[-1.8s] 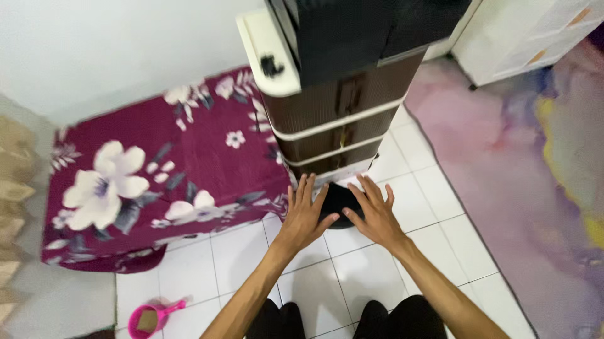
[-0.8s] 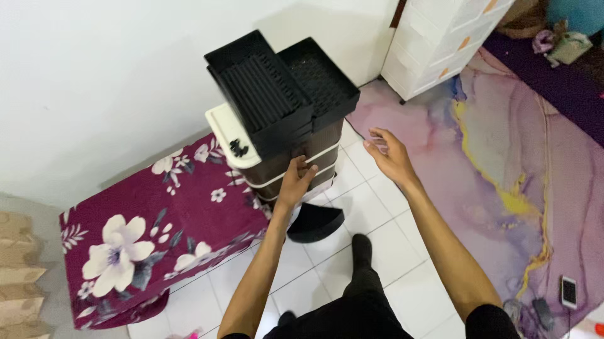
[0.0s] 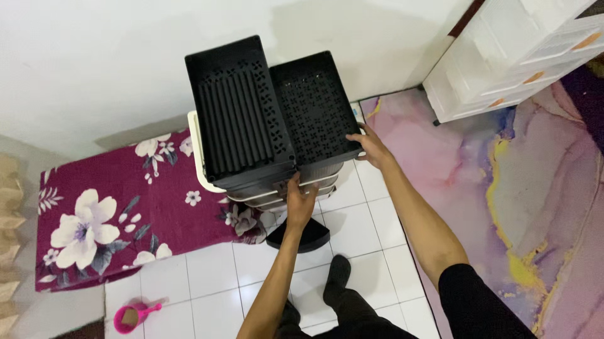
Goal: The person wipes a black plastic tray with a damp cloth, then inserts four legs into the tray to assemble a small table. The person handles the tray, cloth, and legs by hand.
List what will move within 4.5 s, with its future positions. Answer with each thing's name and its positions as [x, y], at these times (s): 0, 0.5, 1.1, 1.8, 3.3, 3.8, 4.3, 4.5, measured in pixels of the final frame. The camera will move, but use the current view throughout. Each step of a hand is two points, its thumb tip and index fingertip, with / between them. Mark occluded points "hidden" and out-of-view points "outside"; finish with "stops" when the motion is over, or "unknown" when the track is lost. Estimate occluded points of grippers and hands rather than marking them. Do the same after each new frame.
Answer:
black perforated plastic tray: [314, 111] [319, 115] [356, 138] [192, 172] [90, 203] [112, 196] [122, 205] [104, 177]
left hand: [317, 183]/[298, 172] [300, 170]/[293, 166] [331, 178]/[310, 151] [208, 204]/[188, 164] [91, 237]/[89, 222] [100, 228]/[103, 214] [105, 229]/[101, 222] [80, 228]/[69, 222]
right hand: [349, 136]/[356, 125] [363, 151]/[358, 135] [393, 189]/[390, 162] [314, 203]/[310, 165] [134, 224]/[139, 203] [143, 220]/[149, 199] [140, 219]/[150, 204] [121, 215]/[131, 201]

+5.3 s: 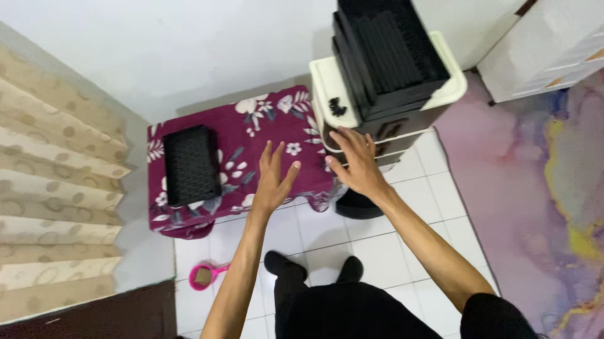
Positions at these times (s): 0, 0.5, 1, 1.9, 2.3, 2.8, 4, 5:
stack of black trays with rods: [389, 55] [389, 55] [421, 39] [443, 20] [460, 21] stops
bunch of small black plastic pieces: [337, 106] [337, 106] [337, 106] [337, 106] [337, 106] [373, 105] [380, 99] [380, 99]
left hand: [298, 166]/[281, 144] [375, 102]/[362, 99] [403, 59]/[383, 64] [415, 56]/[390, 59] [411, 70]/[392, 72] [367, 123]/[356, 101] [373, 115]/[363, 97] [290, 129]/[268, 113]
right hand: [329, 160]/[333, 134] [484, 75]/[481, 66] [476, 42]/[453, 52] [466, 49]/[441, 59] [494, 36]/[485, 39] [396, 110]/[393, 93] [383, 114]/[385, 99] [300, 118]/[294, 96]

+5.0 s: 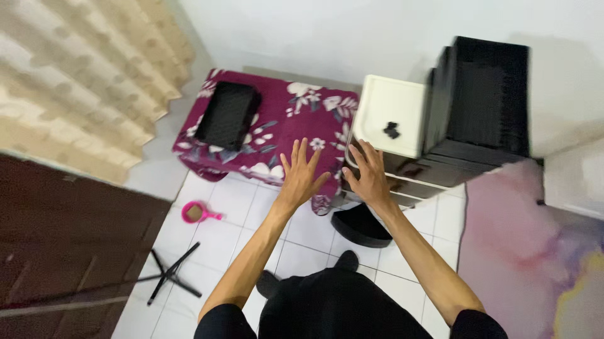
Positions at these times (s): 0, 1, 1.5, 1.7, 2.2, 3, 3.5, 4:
beige cloth: [194, 213] [194, 213] [194, 213] [194, 213] [194, 231] [192, 227] [194, 228] [181, 225]
left hand: [329, 176]/[318, 150] [130, 216]/[123, 217] [135, 233]/[132, 234] [151, 232]/[149, 230] [168, 228]/[168, 230] [161, 233]/[160, 229] [162, 232]/[162, 228] [156, 231]/[155, 227]
right hand: [343, 171]/[350, 148] [149, 180]/[147, 173] [132, 199]/[131, 193] [147, 212]/[146, 207] [164, 227]/[165, 225] [165, 224]/[163, 222] [167, 226]/[163, 224] [155, 228]/[155, 226]

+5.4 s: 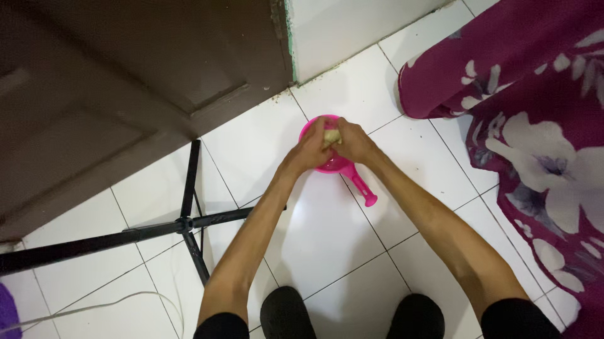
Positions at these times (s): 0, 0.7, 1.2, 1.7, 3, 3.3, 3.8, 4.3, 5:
beige cloth: [331, 137] [320, 131] [333, 142] [329, 144] [331, 141] [338, 145] [329, 143] [330, 140] [332, 138]
left hand: [330, 152]/[333, 124] [339, 148]/[330, 123] [331, 142]/[332, 138] [323, 141]/[323, 142] [318, 146]/[324, 128] [332, 142]/[332, 134] [324, 138]/[324, 137] [328, 145]/[326, 144] [321, 142]/[325, 133]
right hand: [334, 145]/[333, 125] [332, 145]/[326, 138] [332, 157]/[331, 151] [329, 146]/[333, 143] [328, 140]/[328, 132] [334, 150]/[328, 144] [335, 147]/[337, 144] [330, 135]/[335, 134] [337, 151]/[331, 141]

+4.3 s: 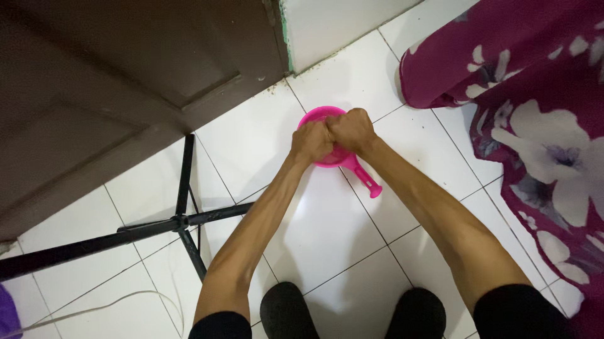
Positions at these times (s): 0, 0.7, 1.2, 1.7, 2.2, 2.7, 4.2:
beige cloth: [331, 135] [333, 133] [331, 136] [328, 134] [346, 86] outside hidden
left hand: [329, 140]/[327, 139] [321, 137]/[326, 127] [326, 135]/[325, 133] [330, 143]/[330, 133] [330, 118]/[331, 81] outside unknown
right hand: [330, 130]/[336, 129] [338, 147]/[332, 137] [334, 140]/[338, 138] [329, 142]/[332, 128] [356, 82]/[355, 68] outside unknown

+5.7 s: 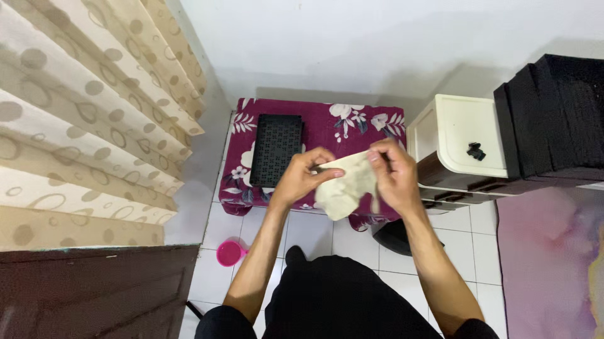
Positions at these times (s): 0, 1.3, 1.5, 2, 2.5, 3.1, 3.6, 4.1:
beige cloth: [345, 185] [297, 160] [282, 157] [315, 167] [308, 156] [305, 165] [321, 158] [346, 159]
left hand: [342, 173]/[337, 165] [294, 122]/[296, 138] [286, 115]/[292, 131] [314, 158]/[314, 155] [308, 148]/[308, 145] [307, 148]/[314, 148] [300, 153]/[301, 131] [322, 141]/[326, 134]
right hand: [368, 155]/[368, 156] [329, 161]/[347, 143] [294, 190]/[309, 169] [315, 163]/[319, 151] [322, 145]/[326, 138] [313, 146]/[313, 135] [334, 143]/[333, 137] [386, 147]/[383, 144]

